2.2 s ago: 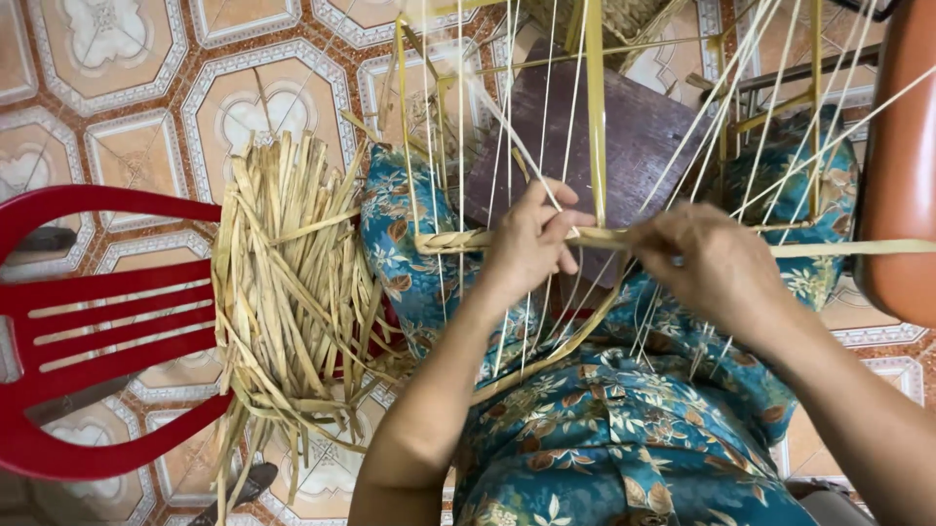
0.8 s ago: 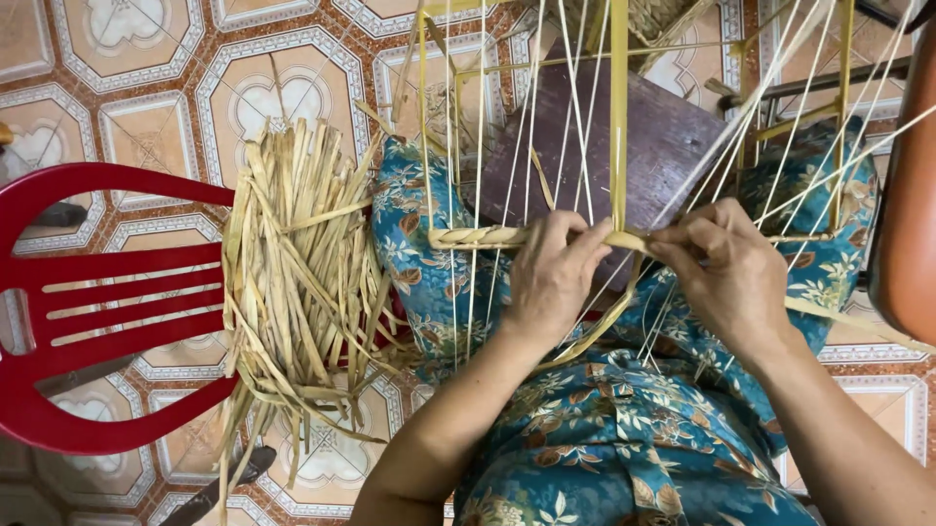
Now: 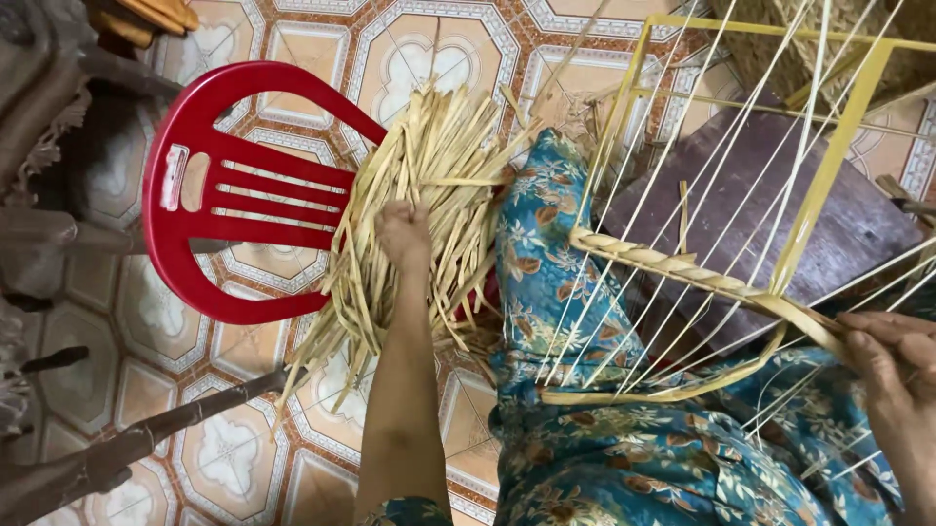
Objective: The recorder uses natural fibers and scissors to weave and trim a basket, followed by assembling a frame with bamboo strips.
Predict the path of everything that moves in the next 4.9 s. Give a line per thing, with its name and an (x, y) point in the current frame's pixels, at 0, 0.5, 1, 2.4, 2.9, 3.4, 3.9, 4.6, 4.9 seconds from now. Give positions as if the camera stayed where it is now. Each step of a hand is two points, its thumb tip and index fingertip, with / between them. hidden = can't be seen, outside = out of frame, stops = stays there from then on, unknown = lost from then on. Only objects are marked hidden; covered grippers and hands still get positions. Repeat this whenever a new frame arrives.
yellow wire basket frame with white strings: (812, 197) (815, 200) (804, 198) (804, 198) (804, 198) (804, 198) (804, 221) (784, 216) (776, 215)
long dried fiber strip with dark end: hidden (367, 185) (645, 256) (651, 223) (746, 276) (845, 332) outside outside outside
long pale dried fiber strip: (819, 330) (830, 343) (921, 413) (921, 413) (921, 413) (921, 413) (907, 442) outside outside
left hand: (423, 206)/(409, 208) (381, 199)/(393, 193) (577, 267)/(583, 266) (626, 238)/(625, 224) unknown
right hand: (860, 331)/(847, 333) (878, 335)/(869, 326) (752, 301)/(757, 254) (658, 236)/(649, 200) unknown

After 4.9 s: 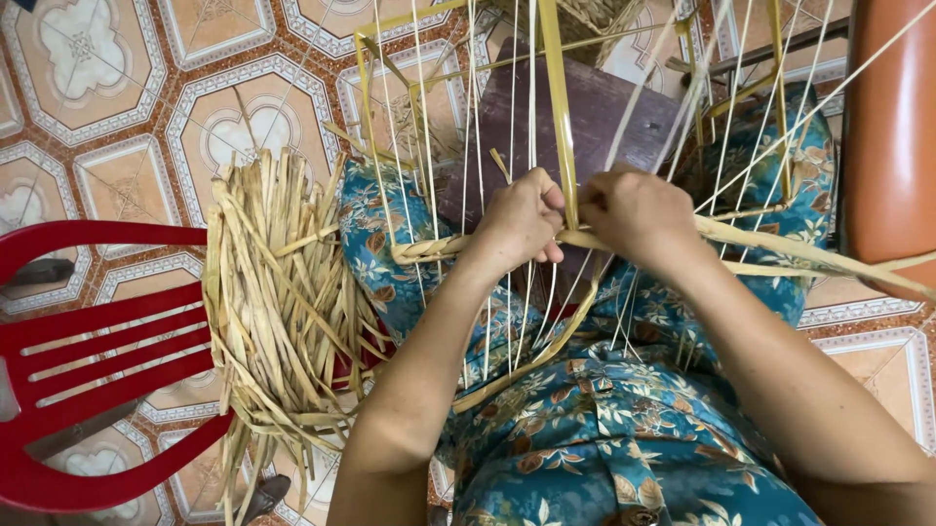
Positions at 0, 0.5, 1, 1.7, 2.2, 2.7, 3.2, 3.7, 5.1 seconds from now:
bent dried fiber strip: (547, 352) (547, 352) (577, 299) (121, 324) (144, 366) stops
long dried fiber strip with dark end: (760, 241) (758, 243) (757, 237) (734, 232) (744, 245) (764, 245) (664, 126) (694, 322) (680, 304)
long pale dried fiber strip: (768, 270) (779, 277) (778, 267) (753, 267) (762, 282) (632, 265) (791, 255) (826, 312) (831, 373)
left hand: (555, 219)/(556, 206) (554, 211)/(555, 200) (581, 316)/(552, 292) (139, 312)/(149, 291) (363, 251)/(363, 229) (571, 254)/(596, 231) (591, 218)/(583, 215) (600, 276)/(609, 268) (601, 228)/(611, 196)
right hand: (590, 203)/(597, 204) (581, 219)/(577, 211) (582, 220)/(591, 210) (575, 219)/(587, 211) (576, 229)/(580, 218) (648, 256)/(655, 251) (629, 239)/(631, 218) (648, 221)/(633, 220) outside

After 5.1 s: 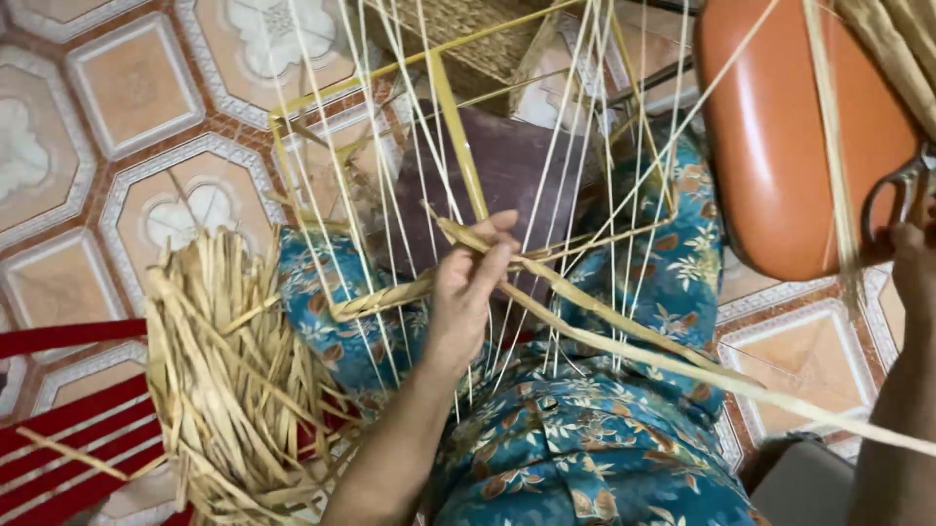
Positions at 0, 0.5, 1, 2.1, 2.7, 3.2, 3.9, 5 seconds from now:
yellow wire basket frame with white strings: (471, 168) (460, 170) (450, 174) (452, 174) (450, 179) (450, 179) (459, 185) (472, 183)
metal scissors: (913, 178) hidden hidden (707, 265) (787, 166) (773, 183) (735, 229) (735, 229)
long dried fiber strip with dark end: (592, 304) (576, 293) (582, 304) (595, 320) (607, 330) (593, 264) (597, 249) (647, 262)
long pale dried fiber strip: (717, 380) (717, 380) (717, 380) (717, 380) (717, 380) (717, 380) (596, 319) (572, 293)
short brown fiber end piece: hidden hidden hidden (606, 201) (500, 189) stops
left hand: (509, 249)/(514, 219) (499, 234)/(506, 223) (537, 248)/(535, 239) (583, 279)/(587, 275) (569, 271)/(571, 267) (507, 243)/(509, 233) (488, 291)/(489, 277) (482, 250)/(479, 277)

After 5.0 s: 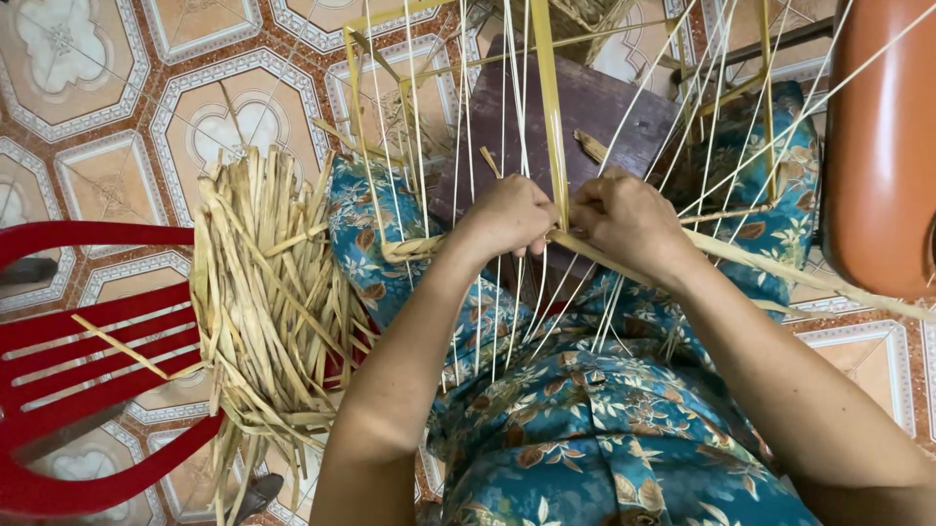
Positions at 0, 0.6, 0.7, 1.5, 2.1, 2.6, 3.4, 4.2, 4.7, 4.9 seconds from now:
long dried fiber strip with dark end: (739, 254) (748, 254) (757, 253) (757, 230) (697, 115) (651, 94) (730, 195) (788, 176) (732, 258) (700, 259)
long pale dried fiber strip: (636, 273) (640, 270) (634, 265) (594, 243) (825, 205) (772, 246) (731, 256) (846, 133) (760, 72) (662, 75)
left hand: (551, 211)/(542, 239) (557, 205)/(542, 237) (554, 213)/(545, 233) (551, 241)/(549, 209) (574, 210)/(573, 204) (571, 205)/(571, 207) (575, 199)/(584, 206) (598, 218)/(596, 213) (587, 205)/(591, 210) (590, 198)/(594, 200)
right hand: (572, 215)/(579, 209) (576, 217)/(578, 216) (575, 219)/(574, 206) (589, 234)/(595, 214) (650, 207)/(645, 183) (671, 135)/(657, 147) (684, 213)/(702, 201) (649, 206)/(639, 185) (663, 166)/(654, 173) (666, 171)/(656, 178)

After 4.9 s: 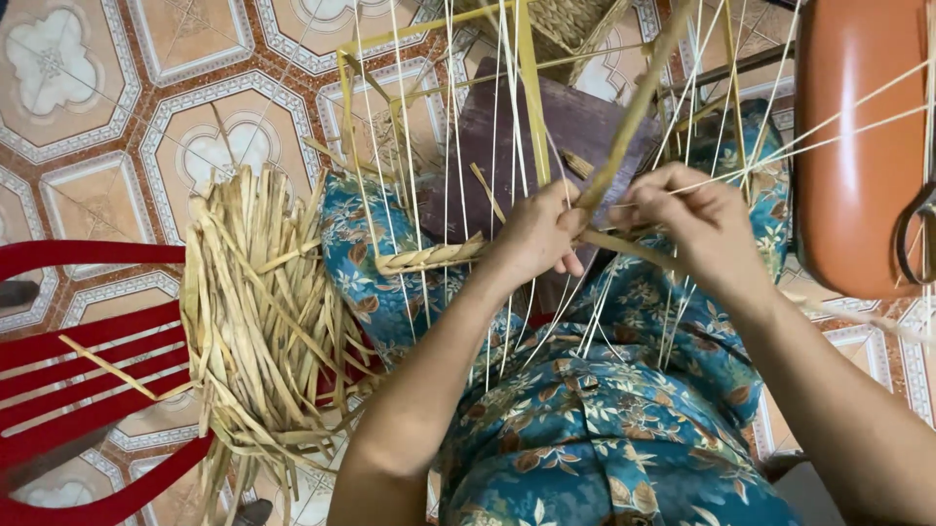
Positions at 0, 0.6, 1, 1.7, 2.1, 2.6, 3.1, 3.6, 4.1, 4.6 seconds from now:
long dried fiber strip with dark end: (687, 269) (703, 267) (673, 259) (678, 268) (725, 235) (703, 116) (810, 144) (822, 155) (769, 87) (797, 180)
long pale dried fiber strip: (643, 95) (762, 155) (805, 153) (767, 216) (822, 205) (799, 228) (814, 188) (853, 239) (852, 230) (874, 242)
left hand: (580, 211)/(584, 213) (609, 226)/(607, 224) (612, 230)/(608, 223) (575, 217)/(558, 206) (594, 213)/(591, 209) (602, 224)/(600, 226) (610, 226)/(610, 220) (616, 208)/(620, 212) (610, 209)/(618, 205) (596, 215)/(591, 198)
right hand: (651, 185)/(642, 191) (638, 199)/(649, 175) (619, 200)/(635, 178) (676, 260)/(685, 239) (670, 267)/(668, 242) (655, 206)/(655, 198) (648, 207)/(639, 184) (666, 202)/(666, 176) (650, 200)/(645, 183) (690, 247)/(703, 219)

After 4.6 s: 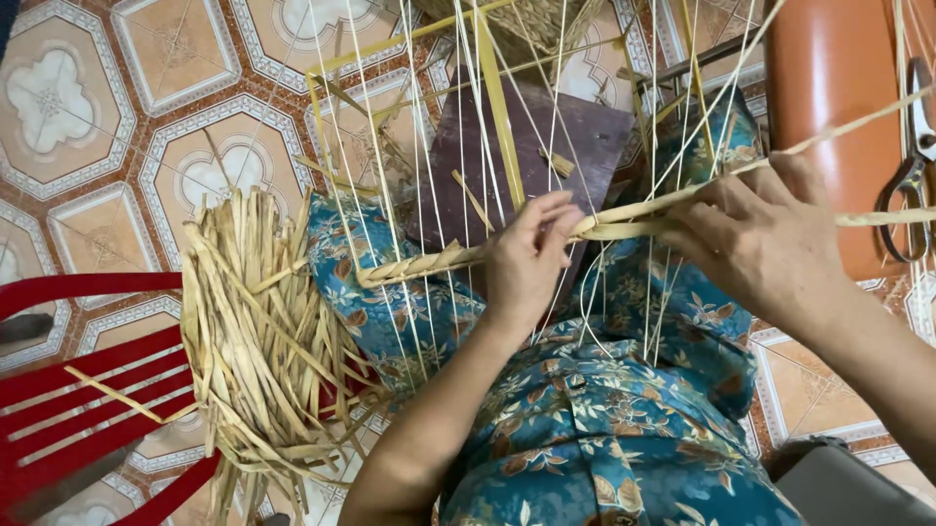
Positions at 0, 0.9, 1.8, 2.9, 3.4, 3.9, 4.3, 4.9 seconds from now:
long dried fiber strip with dark end: (760, 164) (774, 266) (717, 252) (646, 90) (873, 175) (878, 196) (886, 195) (838, 136)
long pale dried fiber strip: (841, 219) (617, 98) (869, 191) (813, 287) (872, 281) (861, 263) (827, 135) (854, 281)
left hand: (571, 213)/(565, 197) (595, 205)/(591, 205) (583, 195)/(582, 187) (622, 201)/(620, 201) (654, 208)/(663, 196) (627, 210)/(621, 172) (669, 212)/(656, 201) (646, 205)/(651, 197)
right hand: (664, 237)/(674, 209) (648, 192)/(648, 200) (694, 228)/(723, 214) (660, 207)/(659, 201) (692, 214)/(714, 188) (688, 227)/(712, 202) (710, 214)/(705, 193) (679, 207)/(671, 195)

